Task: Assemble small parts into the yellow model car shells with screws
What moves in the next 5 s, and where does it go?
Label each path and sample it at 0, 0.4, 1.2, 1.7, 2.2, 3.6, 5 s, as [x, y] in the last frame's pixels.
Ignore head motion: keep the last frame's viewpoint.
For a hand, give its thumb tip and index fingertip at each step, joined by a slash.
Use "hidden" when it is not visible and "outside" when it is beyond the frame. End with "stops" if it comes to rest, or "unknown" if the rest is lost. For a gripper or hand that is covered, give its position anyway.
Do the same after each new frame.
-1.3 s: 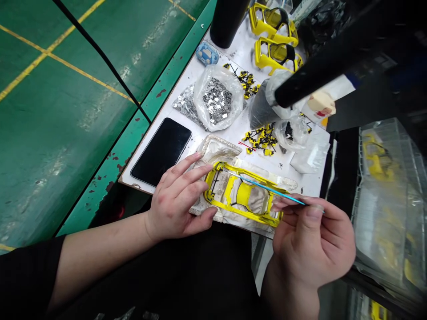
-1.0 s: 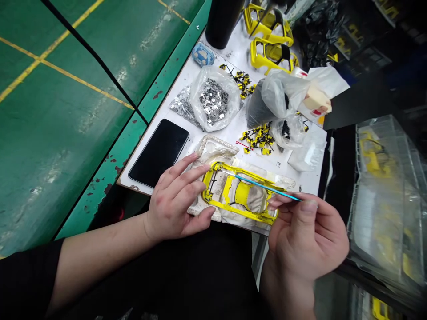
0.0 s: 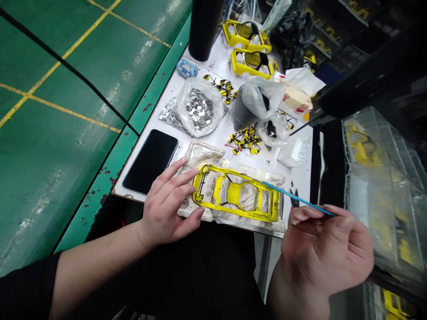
thin blue applicator stick: [299, 199] [332, 181] [315, 168] [319, 168] [312, 167] [308, 173] [308, 173]
metal tweezers: [282, 203] [282, 203] [282, 203] [282, 203] [282, 203] hidden [240, 208]
small silver part: hidden hidden hidden hidden hidden [231, 172] [232, 204]
left hand: [201, 208]/[199, 192] [194, 202]/[201, 189] [204, 117]/[195, 110] [203, 115]/[192, 117] [205, 116]/[199, 115] [231, 178]/[227, 165] [225, 206]/[241, 206]
right hand: [344, 214]/[330, 211] [356, 200]/[349, 194] [330, 183]/[317, 175] [332, 182]/[318, 174] [324, 180]/[312, 172] unknown

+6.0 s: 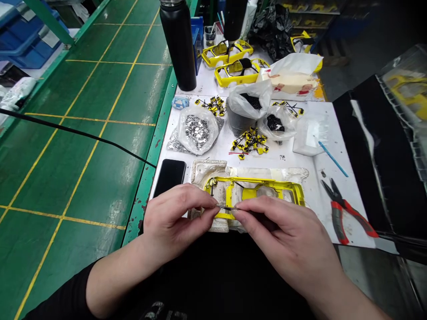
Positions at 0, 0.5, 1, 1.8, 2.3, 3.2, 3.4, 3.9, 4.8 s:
metal tweezers: [230, 208] [227, 183] [221, 187] [220, 184] [220, 185] [296, 199] [301, 204] [294, 205] [276, 212]
small silver part: [220, 207] [215, 182] stops
small silver part: hidden hidden hidden hidden hidden hidden hidden [200, 130] [239, 198]
left hand: [215, 209]/[217, 207] [203, 190]/[202, 188] [205, 194]/[207, 192] [208, 196]/[212, 189] [208, 195]/[211, 189] [195, 140]/[195, 141] [198, 139]/[197, 142] [198, 135]/[197, 132] [242, 204]/[235, 192]
right hand: [238, 211]/[234, 211] [233, 186]/[238, 191] [226, 184]/[235, 192] [225, 185]/[231, 190] [226, 184]/[233, 191] [303, 206]/[302, 208] [310, 211]/[307, 211] [302, 208]/[299, 209] [285, 217]/[283, 215]

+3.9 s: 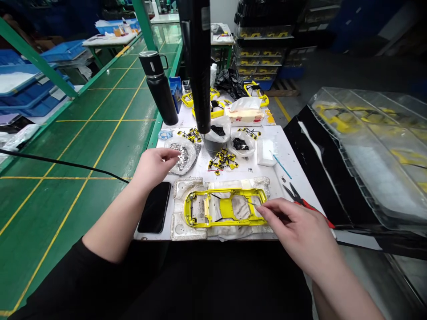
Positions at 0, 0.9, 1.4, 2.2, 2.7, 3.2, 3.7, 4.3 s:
metal tweezers: [255, 206] [239, 213] [232, 218] [224, 224] [220, 224] [207, 222] stops
small silver part: [180, 156] [206, 204] [215, 220] [212, 225] [208, 226] [194, 221] stops
left hand: [178, 159]/[179, 157] [207, 207]/[204, 199] [213, 224]/[216, 223] [208, 228]/[211, 227] [207, 228]/[209, 227] [191, 227]/[189, 218] [190, 224]/[192, 218] [188, 230]/[185, 217]
right hand: [259, 207]/[261, 210] [246, 216]/[245, 215] [244, 222]/[242, 218] [234, 227]/[229, 225] [229, 228]/[224, 226] [215, 224]/[214, 224] [207, 222]/[207, 224] [207, 220]/[211, 223]

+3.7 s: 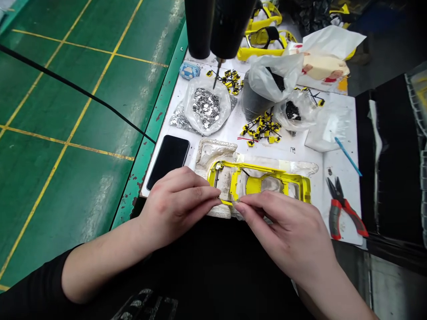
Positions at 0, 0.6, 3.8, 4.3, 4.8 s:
black electric screwdriver: [230, 25] hidden outside outside [420, 260]
left hand: [218, 202]/[224, 195] [210, 204]/[211, 190] [347, 116]/[351, 97] [306, 117]/[311, 103] [320, 112]/[327, 95]

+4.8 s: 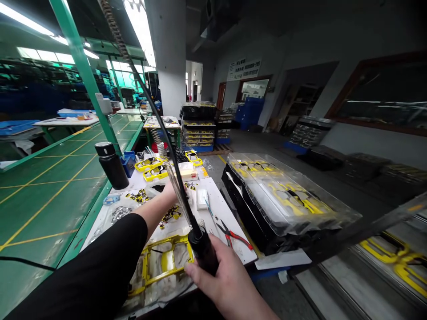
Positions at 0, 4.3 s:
left hand: [191, 195]/[191, 187] outside

